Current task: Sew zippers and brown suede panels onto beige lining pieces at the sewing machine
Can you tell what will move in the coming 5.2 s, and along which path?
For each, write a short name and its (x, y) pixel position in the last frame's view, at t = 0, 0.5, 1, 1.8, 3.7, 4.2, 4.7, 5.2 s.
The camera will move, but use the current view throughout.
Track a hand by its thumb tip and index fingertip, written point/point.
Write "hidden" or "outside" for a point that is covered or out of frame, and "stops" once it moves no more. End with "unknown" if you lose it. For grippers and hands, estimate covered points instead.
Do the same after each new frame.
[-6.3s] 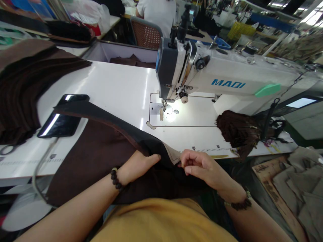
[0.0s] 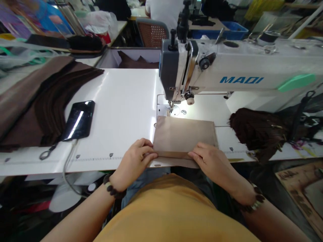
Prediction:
beige lining piece: (184, 139) (191, 140) (198, 149) (190, 135) hidden (193, 131) (192, 131) (192, 135)
brown zipper: hidden hidden hidden hidden (318, 114) (175, 137) stops
left hand: (156, 154)/(157, 158) (154, 149)/(162, 145) (173, 132)/(173, 120) (175, 169)/(180, 164) unknown
right hand: (190, 153)/(194, 161) (190, 158)/(189, 153) (178, 142)/(173, 127) (176, 127)/(168, 119) (314, 119)/(304, 121) (181, 148)/(176, 149) (177, 140)/(177, 141) (175, 129)/(170, 121)

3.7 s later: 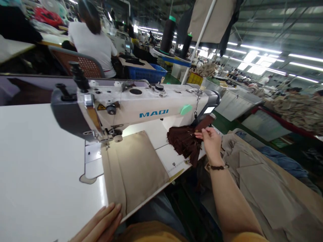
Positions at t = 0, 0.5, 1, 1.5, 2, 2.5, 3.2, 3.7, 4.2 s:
beige lining piece: hidden (134, 167) (134, 168) (134, 173) (134, 181) (136, 182) (139, 173) (135, 173) (138, 173)
brown zipper: (203, 126) (114, 186) (112, 187) (115, 188) (114, 198) (116, 197) (119, 185) (115, 185) (119, 186)
right hand: (202, 129)/(200, 131) (122, 198)/(117, 202) (117, 189)/(118, 190) (114, 174)/(106, 165) (114, 178)/(104, 168) (116, 177)/(105, 168) (117, 167)/(107, 157) stops

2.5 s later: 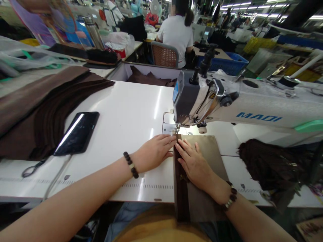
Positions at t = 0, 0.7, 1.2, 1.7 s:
beige lining piece: (201, 175) (202, 168) stops
brown zipper: (181, 175) (182, 166) stops
left hand: (173, 155)/(178, 146) (176, 147)/(178, 136) (181, 207)/(187, 200) (165, 195)/(169, 193)
right hand: (182, 158)/(175, 146) (183, 150)/(177, 137) stops

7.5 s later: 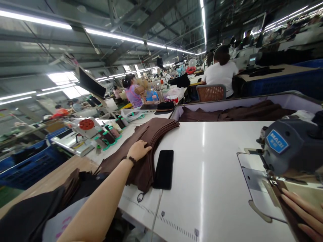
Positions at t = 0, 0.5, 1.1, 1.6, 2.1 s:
brown suede panel with zipper slot: (132, 149) (135, 149) (191, 185) (215, 194) (231, 189)
left hand: (151, 147)/(148, 144) (150, 145)/(146, 146) (220, 178)/(216, 166) outside (289, 228)/(302, 216)

